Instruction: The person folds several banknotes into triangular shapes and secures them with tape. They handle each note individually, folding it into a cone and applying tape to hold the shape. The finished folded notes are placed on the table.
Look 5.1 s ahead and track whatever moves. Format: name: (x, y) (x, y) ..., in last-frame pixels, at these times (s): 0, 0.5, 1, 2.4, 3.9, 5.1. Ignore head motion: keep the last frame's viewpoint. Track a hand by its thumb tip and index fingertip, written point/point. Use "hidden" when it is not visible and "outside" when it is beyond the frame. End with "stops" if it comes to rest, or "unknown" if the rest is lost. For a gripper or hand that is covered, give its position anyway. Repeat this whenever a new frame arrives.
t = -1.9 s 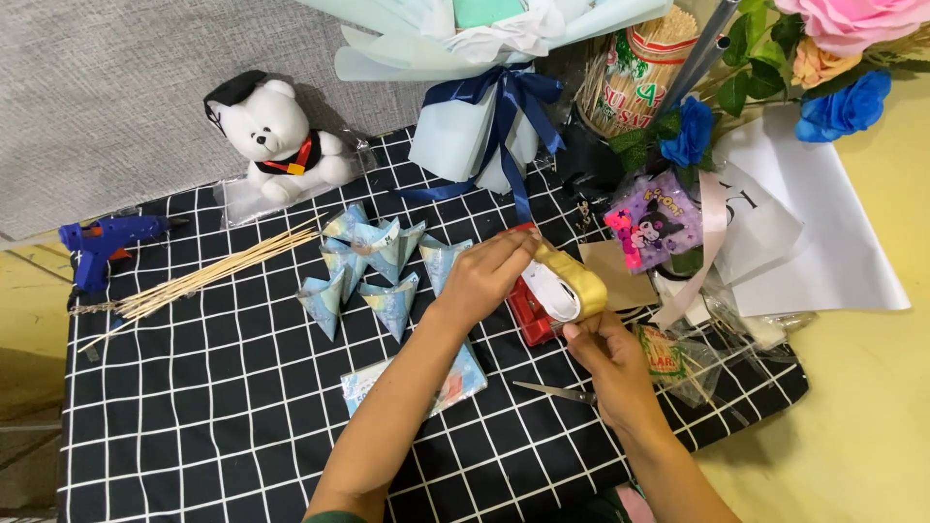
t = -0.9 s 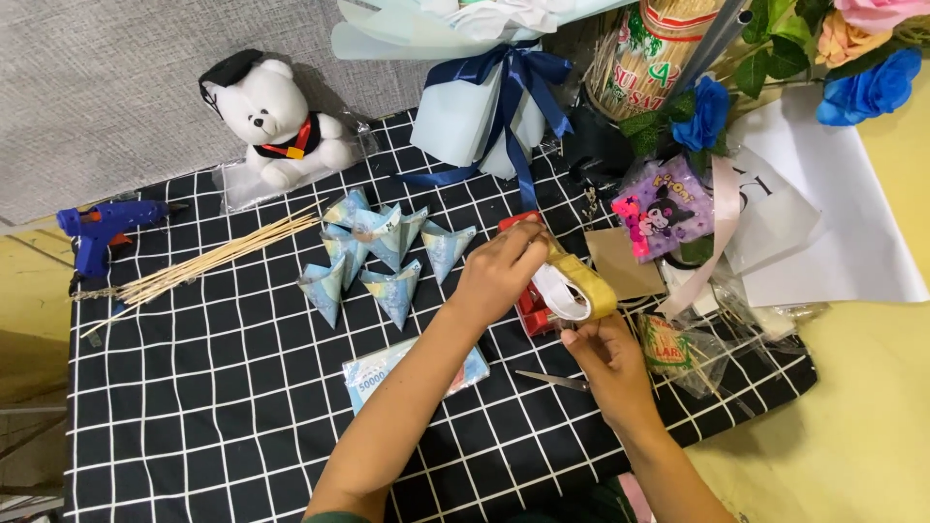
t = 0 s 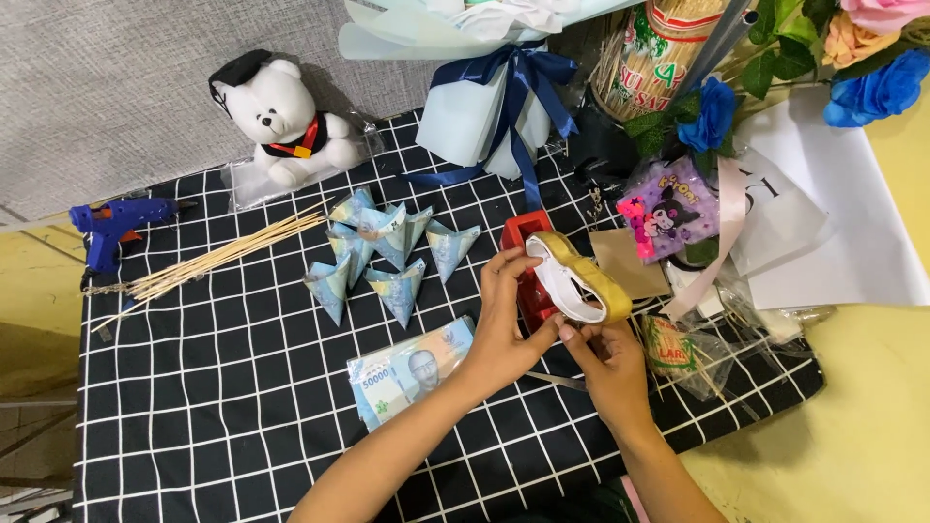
blue 50000 rupiah banknote: (413, 373) (413, 373) (413, 373) (397, 382) (367, 236) (371, 282)
left hand: (558, 317)/(540, 262) (562, 319)/(544, 266) (559, 319)/(539, 269) (403, 367)/(406, 347) (382, 250)/(383, 204) (375, 281)/(408, 251)
right hand: (567, 330)/(575, 347) (557, 321)/(573, 330) (560, 326)/(576, 302) (459, 358)/(462, 332) (462, 228)/(469, 173) (425, 258)/(421, 193)

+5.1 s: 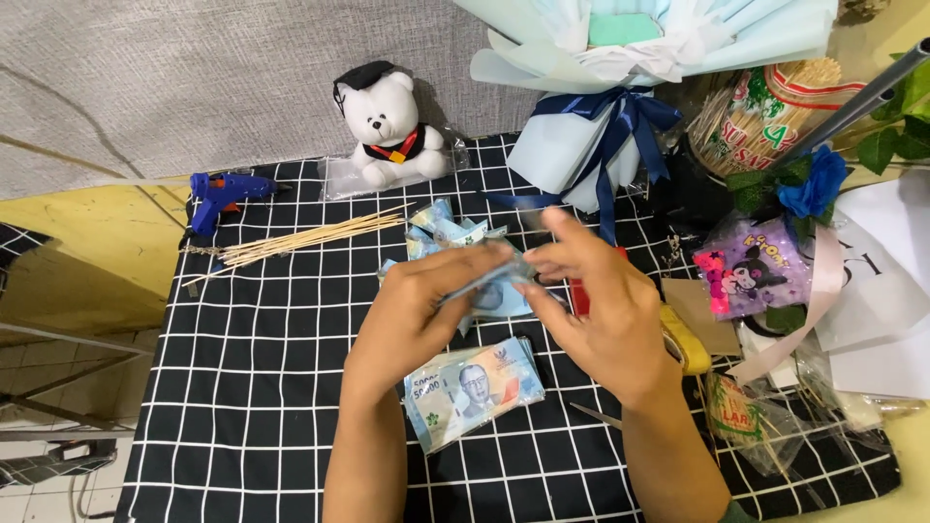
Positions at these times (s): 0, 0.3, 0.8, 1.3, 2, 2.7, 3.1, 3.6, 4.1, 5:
blue 50000 rupiah banknote: (497, 285) (511, 260) (531, 296) (539, 299) (504, 312) (525, 238) (529, 261) (541, 267) (528, 294) (529, 279)
small strip of clear tape: (532, 218) (594, 223) hidden hidden (541, 199) hidden hidden hidden (598, 164) (588, 174)
left hand: (477, 286)/(516, 264) (459, 270)/(473, 233) (513, 365)/(556, 319) (508, 314)/(546, 302) (486, 320)/(516, 297) (453, 262)/(455, 228) (495, 295)/(493, 267) (515, 297)/(556, 287) (529, 316)/(535, 267) (517, 342)/(528, 325)
right hand: (530, 273)/(548, 212) (578, 256)/(620, 238) (559, 334)/(559, 365) (535, 315)/(719, 287) (527, 300)/(550, 212) (581, 247)/(643, 186) (587, 258)/(610, 237) (591, 256)/(585, 252) (547, 275)/(608, 185) (565, 268)/(593, 190)

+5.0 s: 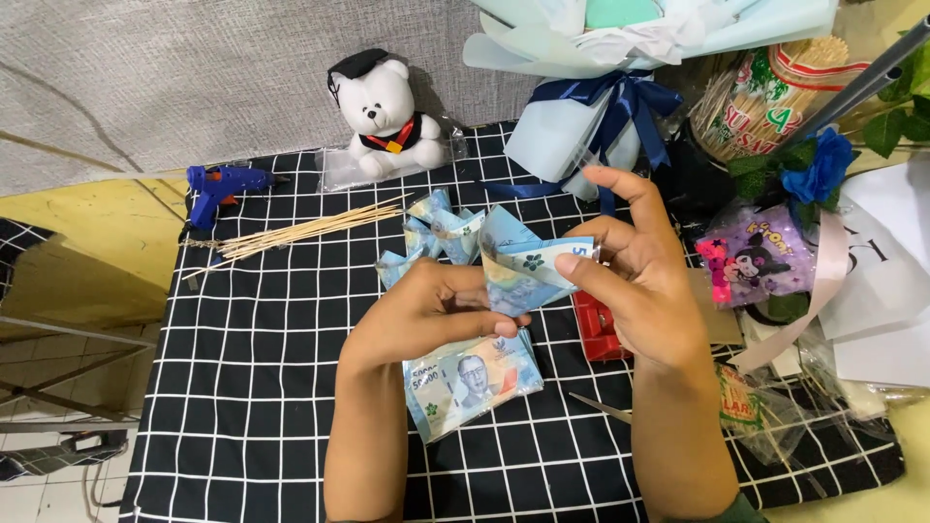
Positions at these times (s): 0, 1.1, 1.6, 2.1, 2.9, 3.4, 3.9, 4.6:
blue 50000 rupiah banknote: (523, 267) (507, 265) (526, 258) (532, 270) (521, 239) (507, 260) (517, 268) (483, 310)
small strip of clear tape: (583, 158) (573, 173) hidden hidden hidden hidden hidden (511, 187)
left hand: (511, 331)/(522, 314) (491, 276)/(511, 236) (478, 280)/(508, 255) (523, 288)/(536, 265) (471, 265)/(454, 209) (476, 256)/(463, 215) (500, 263)/(524, 224) (490, 318)/(482, 335)
right hand: (559, 256)/(588, 176) (539, 266)/(592, 188) (552, 249)/(578, 258) (560, 282)/(584, 287) (590, 248)/(692, 178) (561, 260)/(626, 232) (569, 248)/(555, 227) (500, 305)/(523, 197)

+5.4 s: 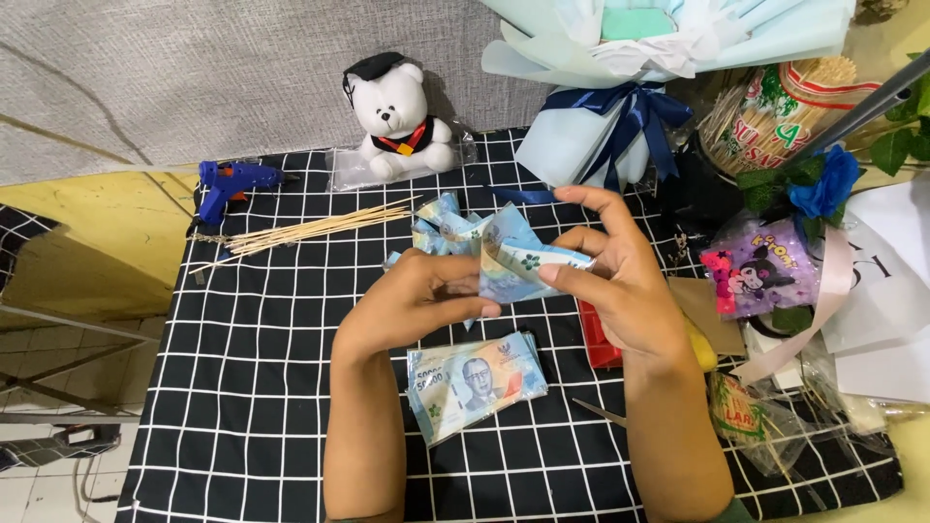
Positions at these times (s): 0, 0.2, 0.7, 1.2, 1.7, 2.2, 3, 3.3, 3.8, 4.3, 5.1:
blue 50000 rupiah banknote: (517, 261) (519, 257) (518, 254) (529, 227) (518, 236) (483, 220) (508, 240) (519, 245) (540, 249) (504, 233) (490, 212)
small strip of clear tape: (548, 183) (551, 181) (560, 174) (608, 214) (594, 211) (581, 208) (571, 247) (568, 244) (582, 242) hidden hidden
left hand: (498, 313)/(515, 286) (493, 312)/(512, 281) (484, 314)/(497, 273) (568, 297)/(568, 270) (532, 252)/(546, 275) (488, 238)/(499, 227) (524, 259)/(523, 233) (524, 277)/(526, 248) (543, 283)/(554, 269) (502, 263)/(519, 255) (478, 243)/(498, 233)
right hand: (541, 269)/(557, 196) (539, 269)/(557, 193) (544, 266)/(561, 187) (564, 246)/(628, 210) (556, 249)/(581, 264) (578, 271)/(597, 213) (570, 267)/(579, 289) (570, 258)/(585, 283) (592, 245)/(606, 295) (560, 334)/(547, 293) (528, 259)/(517, 259)

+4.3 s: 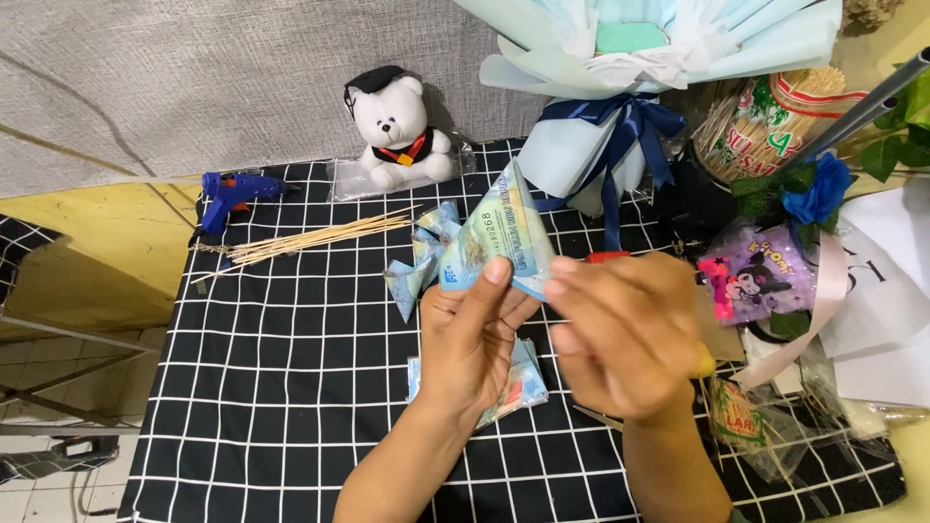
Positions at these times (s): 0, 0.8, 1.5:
blue 50000 rupiah banknote: (501, 237) (488, 217) (542, 254)
left hand: (501, 267)/(517, 259) (477, 247)/(496, 238) (500, 299)/(510, 280)
right hand: (557, 334)/(544, 295) (525, 262)/(515, 262) (585, 242)/(589, 223)

